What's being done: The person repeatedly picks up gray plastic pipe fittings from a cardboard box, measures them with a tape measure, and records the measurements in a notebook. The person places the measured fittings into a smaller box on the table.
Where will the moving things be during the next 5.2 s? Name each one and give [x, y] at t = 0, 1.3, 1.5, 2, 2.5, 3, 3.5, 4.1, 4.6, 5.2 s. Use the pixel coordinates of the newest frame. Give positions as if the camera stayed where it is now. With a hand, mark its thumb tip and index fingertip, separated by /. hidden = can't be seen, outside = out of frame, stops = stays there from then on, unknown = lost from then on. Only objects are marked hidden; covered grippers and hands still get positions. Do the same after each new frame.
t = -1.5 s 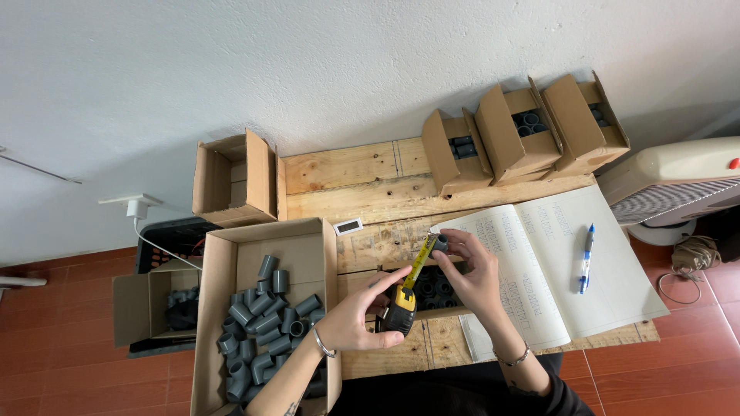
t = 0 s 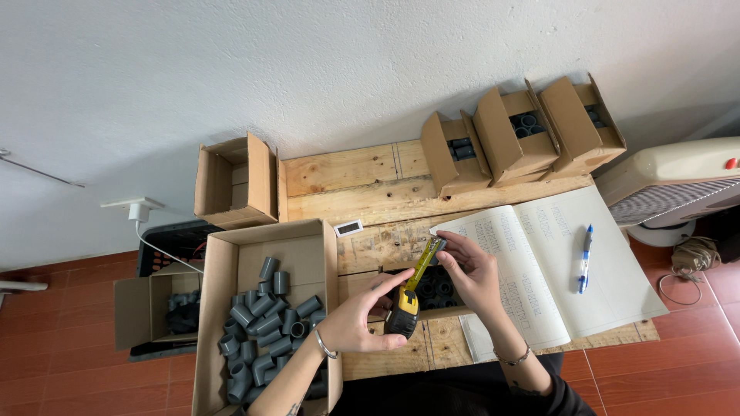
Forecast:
right hand: [438, 253]/[438, 234] [454, 247]/[440, 239] [454, 248]/[440, 240] [454, 249]/[441, 241] [455, 249]/[442, 241] [440, 257]/[449, 240] stops

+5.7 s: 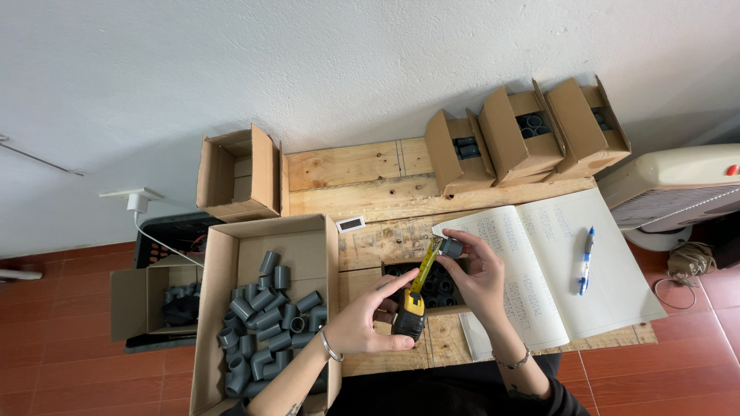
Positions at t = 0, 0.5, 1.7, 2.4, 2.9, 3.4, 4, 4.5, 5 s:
yellow and black tape measure: [409, 315] [411, 315] [403, 306] [369, 254] [363, 257] stops
gray plastic pipe fitting: [451, 247] [451, 249] [453, 244] [451, 263] [451, 277] [443, 288] [434, 293] [463, 294] [467, 298]
left hand: [413, 342]/[418, 271] [413, 342]/[419, 271] [404, 338]/[410, 263] [357, 260]/[372, 243] [384, 272]/[386, 267] [414, 332]/[429, 317] [404, 333]/[416, 328] [431, 307]/[433, 309] [452, 314]/[439, 308]
right hand: [437, 256]/[447, 233] [438, 257]/[449, 235] [447, 251]/[451, 236] [452, 266]/[450, 252] [459, 287]/[455, 268] [453, 286]/[444, 287] [440, 302]/[430, 288] [460, 302]/[457, 288] [470, 305]/[473, 298]

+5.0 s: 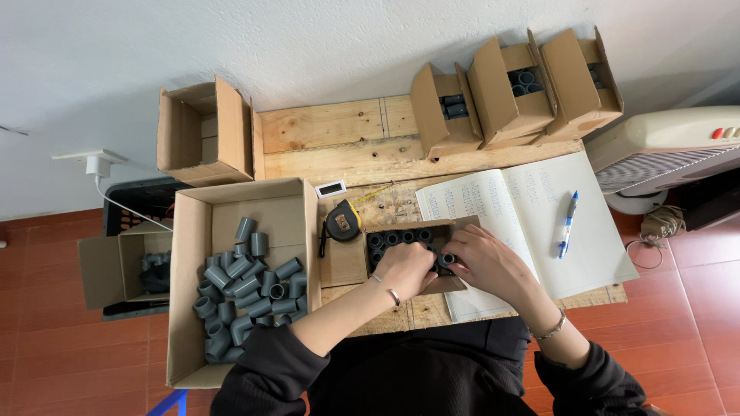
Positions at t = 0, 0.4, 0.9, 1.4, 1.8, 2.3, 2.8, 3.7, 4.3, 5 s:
blue and white pen: [568, 225] [568, 225] [568, 225] [568, 225] [568, 225] [568, 225] [568, 225] [589, 209] [594, 212] [567, 224]
left hand: [433, 277]/[420, 271] [430, 274]/[420, 271] [428, 275]/[419, 272] [432, 277]/[422, 273] [430, 278]/[419, 273] [431, 279]/[421, 273] [425, 269]/[420, 261] [408, 263]/[411, 255] [400, 254]/[413, 244] [382, 237]/[403, 234]
right hand: [450, 268]/[453, 261] [450, 274]/[450, 264] [447, 270]/[453, 261] [444, 273]/[450, 260] [449, 278]/[457, 271] [449, 275]/[457, 271] [559, 201]/[568, 182] [570, 201]/[562, 205] [574, 202]/[568, 206] [592, 229]/[569, 210]

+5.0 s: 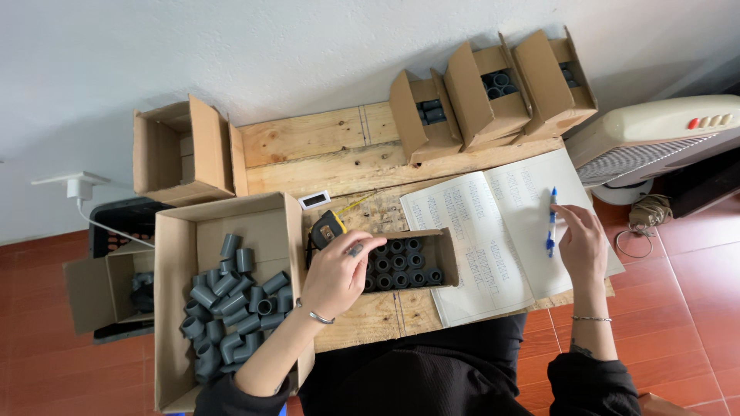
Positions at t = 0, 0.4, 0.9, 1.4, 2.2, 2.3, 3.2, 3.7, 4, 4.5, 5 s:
yellow and black tape measure: [327, 230] [327, 230] [327, 230] [327, 230] [327, 230] [327, 230] [343, 227] [366, 275] stops
gray plastic pipe fitting: hidden hidden hidden [194, 308] [379, 217] [392, 210] [414, 212] stops
left hand: [365, 249]/[386, 244] [253, 269]/[263, 259] [168, 361]/[193, 348] [204, 328]/[189, 312] [317, 218]/[315, 209] [321, 233]/[315, 217] [350, 245]/[345, 202] [375, 303]/[375, 244] [373, 300]/[372, 246] stops
right hand: [576, 226]/[553, 208] [548, 217]/[531, 207] [444, 230]/[426, 232] [442, 232]/[423, 235] [382, 230]/[379, 205] [393, 222]/[390, 200] [412, 220]/[411, 196] stops

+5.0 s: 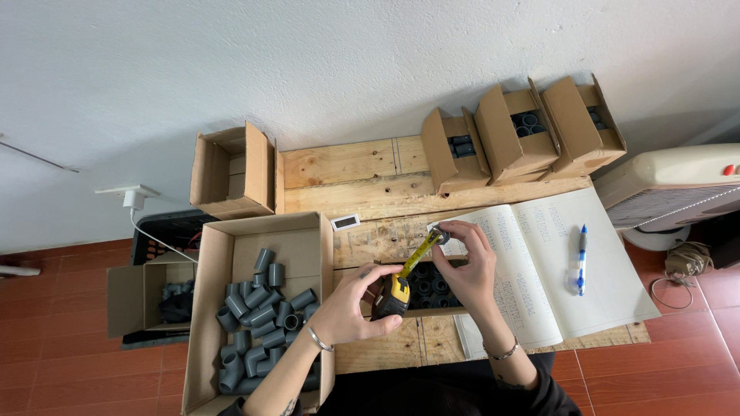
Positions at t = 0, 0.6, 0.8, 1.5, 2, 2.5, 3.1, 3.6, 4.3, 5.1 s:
right hand: [437, 243]/[441, 228] [434, 245]/[441, 225] [439, 244]/[443, 225] [440, 245]/[443, 224] [439, 245]/[442, 225] [442, 245]/[445, 227] [457, 236]/[445, 229] [456, 237]/[445, 229] [454, 237]/[444, 231] [436, 250]/[448, 228]

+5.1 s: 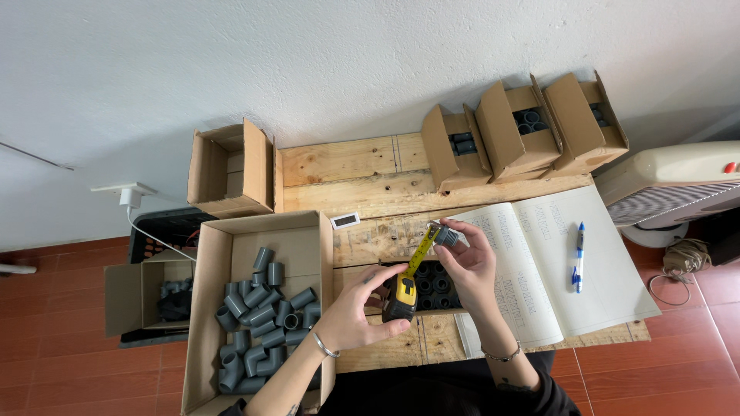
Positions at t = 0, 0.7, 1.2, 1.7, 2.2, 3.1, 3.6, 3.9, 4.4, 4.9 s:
yellow and black tape measure: [400, 298] [400, 298] [401, 300] [403, 304] [401, 301] [400, 299] [400, 299] [384, 279] [367, 246] [369, 257]
gray plastic pipe fitting: [445, 236] [446, 236] [453, 236] [458, 238] [447, 239] [450, 239] [450, 239] [454, 238] [461, 257] [438, 271]
left hand: [408, 323]/[409, 267] [408, 324]/[409, 268] [407, 326]/[410, 269] [408, 330]/[413, 274] [407, 328]/[411, 270] [407, 324]/[409, 269] [408, 324]/[410, 269] [396, 310]/[389, 247] [367, 266]/[371, 233] [362, 252]/[368, 230]
right hand: [438, 249]/[450, 227] [438, 249]/[450, 228] [447, 243]/[450, 227] [445, 244]/[450, 215] [439, 247]/[441, 222] [438, 244]/[448, 224] [438, 243]/[446, 225] [442, 243]/[452, 226] [457, 258]/[451, 245] [447, 276]/[440, 262]

